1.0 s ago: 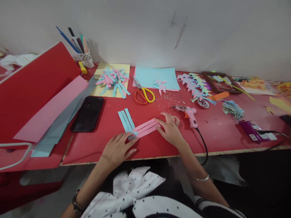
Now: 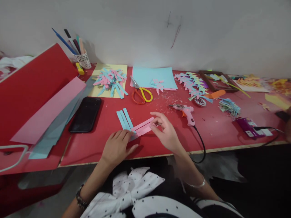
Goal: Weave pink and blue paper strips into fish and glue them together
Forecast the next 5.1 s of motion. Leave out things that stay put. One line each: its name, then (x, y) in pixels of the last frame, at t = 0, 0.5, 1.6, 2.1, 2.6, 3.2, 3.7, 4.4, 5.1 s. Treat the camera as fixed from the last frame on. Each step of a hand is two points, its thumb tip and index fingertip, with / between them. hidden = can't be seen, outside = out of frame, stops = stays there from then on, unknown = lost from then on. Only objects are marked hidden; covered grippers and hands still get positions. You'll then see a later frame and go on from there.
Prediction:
pink hot glue gun: (186, 111) (186, 111) (167, 116) (156, 120) (155, 120) (159, 120) (165, 117) (173, 114) (177, 114)
left hand: (135, 142)/(133, 135) (125, 132)/(129, 131) (124, 128)/(129, 134) (127, 127)/(131, 133) stops
right hand: (152, 125)/(150, 115) (173, 116)/(175, 111) (164, 125)/(170, 119) (156, 129)/(161, 123) (158, 129)/(161, 123) (163, 127)/(164, 122) (169, 124)/(170, 120) (177, 122)/(177, 118) (180, 121)/(180, 117)

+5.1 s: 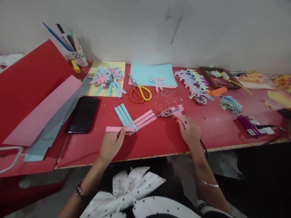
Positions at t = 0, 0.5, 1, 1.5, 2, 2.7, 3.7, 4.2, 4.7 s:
pink hot glue gun: (177, 113) (180, 111) (184, 108) stops
left hand: (126, 128)/(130, 133) (125, 127)/(131, 133) (126, 128)/(131, 134) (129, 131)/(131, 131) (128, 133)/(132, 131) stops
right hand: (180, 120)/(180, 116) (181, 119)/(184, 115) (181, 112)/(183, 109) (134, 124)/(133, 119) (155, 117)/(151, 115) (156, 117)/(152, 113) (153, 118)/(149, 119) (145, 131)/(138, 128) (155, 127)/(145, 122)

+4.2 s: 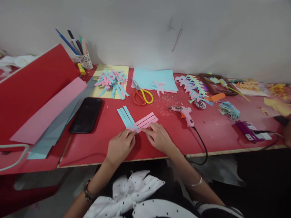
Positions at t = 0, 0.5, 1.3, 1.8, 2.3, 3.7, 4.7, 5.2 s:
woven pink and blue paper strips: (134, 125) (134, 125) (134, 125) (134, 125) (135, 123) (133, 119) (130, 117) (133, 116)
pink hot glue gun: (185, 112) (185, 112) (185, 112) (185, 112) (185, 110) (184, 102) stops
left hand: (131, 136)/(135, 133) (131, 136)/(135, 134) (131, 136)/(135, 133) (131, 136)/(135, 133) (130, 136)/(133, 131) (128, 127)/(122, 119) (120, 124)/(122, 114) (124, 119)/(119, 117)
right hand: (147, 133)/(140, 130) (156, 129)/(147, 124) (162, 125)/(155, 119) (166, 125)/(156, 120) (182, 117)/(181, 122) (185, 108)/(185, 108) (156, 110)/(151, 111) (155, 111)/(151, 112)

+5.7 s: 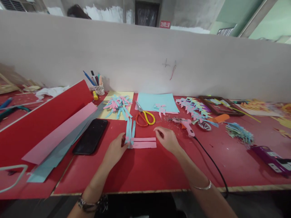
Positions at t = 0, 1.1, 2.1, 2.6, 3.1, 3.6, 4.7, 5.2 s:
woven pink and blue paper strips: (135, 139) (116, 123) (125, 106) (126, 109) (123, 108) (122, 110) stops
scissors with red and yellow handles: (144, 115) (143, 114) (155, 125) (156, 131) (155, 132) (155, 133) (154, 134) (153, 135)
left hand: (127, 142)/(127, 138) (110, 128)/(110, 128) (130, 109)/(125, 112) (131, 113)/(127, 115) (128, 113)/(125, 116) (129, 113)/(126, 116) (128, 115)/(129, 117) (129, 116)/(130, 119)
right hand: (157, 132)/(154, 133) (143, 121)/(145, 121) (150, 132)/(157, 133) (153, 139)/(160, 136) (152, 139)/(157, 133) (151, 139)/(157, 134) (150, 140)/(158, 139) (149, 142)/(162, 141)

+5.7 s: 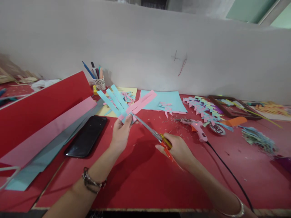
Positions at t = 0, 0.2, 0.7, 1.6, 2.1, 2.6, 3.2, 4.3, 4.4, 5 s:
woven pink and blue paper strips: (126, 110) (126, 110) (120, 108) (130, 110) (133, 111) (133, 112) (133, 112) hidden hidden (140, 119)
scissors with red and yellow handles: (160, 139) (160, 139) (167, 134) (163, 134) (162, 135) (163, 136) (164, 138) (180, 129) (179, 129) (167, 139)
left hand: (134, 115)/(133, 115) (135, 115)/(132, 115) (129, 111)/(126, 114) (130, 114)/(127, 120) (131, 116)/(128, 123) (131, 117)/(130, 121) (131, 117)/(130, 122) unknown
right hand: (154, 146)/(169, 147) (154, 146)/(170, 147) (160, 140)/(174, 141) (158, 143)/(165, 138) (157, 145)/(164, 140) (157, 145)/(170, 143) (157, 146)/(173, 145) (167, 132)/(180, 138) (167, 132)/(178, 138) (170, 130)/(167, 125)

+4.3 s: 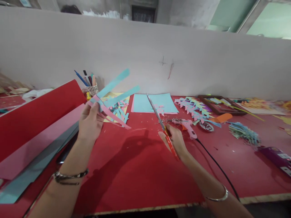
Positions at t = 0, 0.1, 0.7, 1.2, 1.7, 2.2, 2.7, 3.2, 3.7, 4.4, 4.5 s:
woven pink and blue paper strips: hidden hidden (130, 121) (142, 132) (149, 131) (159, 123) (161, 122) (158, 125) (155, 125) (154, 125) (153, 125)
scissors with red and yellow handles: (163, 127) (163, 127) (159, 138) stops
pile of pink and blue paper scraps: (115, 109) (115, 109) (115, 109) (115, 109) (115, 109) (115, 109) (115, 109) (115, 109) (117, 102) stops
pink paper strip offcut: hidden hidden (118, 149) (125, 145) (127, 136) (128, 130) hidden hidden hidden hidden hidden
right hand: (157, 132)/(169, 137) (157, 132)/(168, 137) (160, 130)/(157, 125) (170, 135)/(153, 143) (149, 146)/(146, 149) (158, 135)/(151, 138) (158, 136)/(152, 138) (156, 137)/(150, 140) (155, 138)/(148, 142) stops

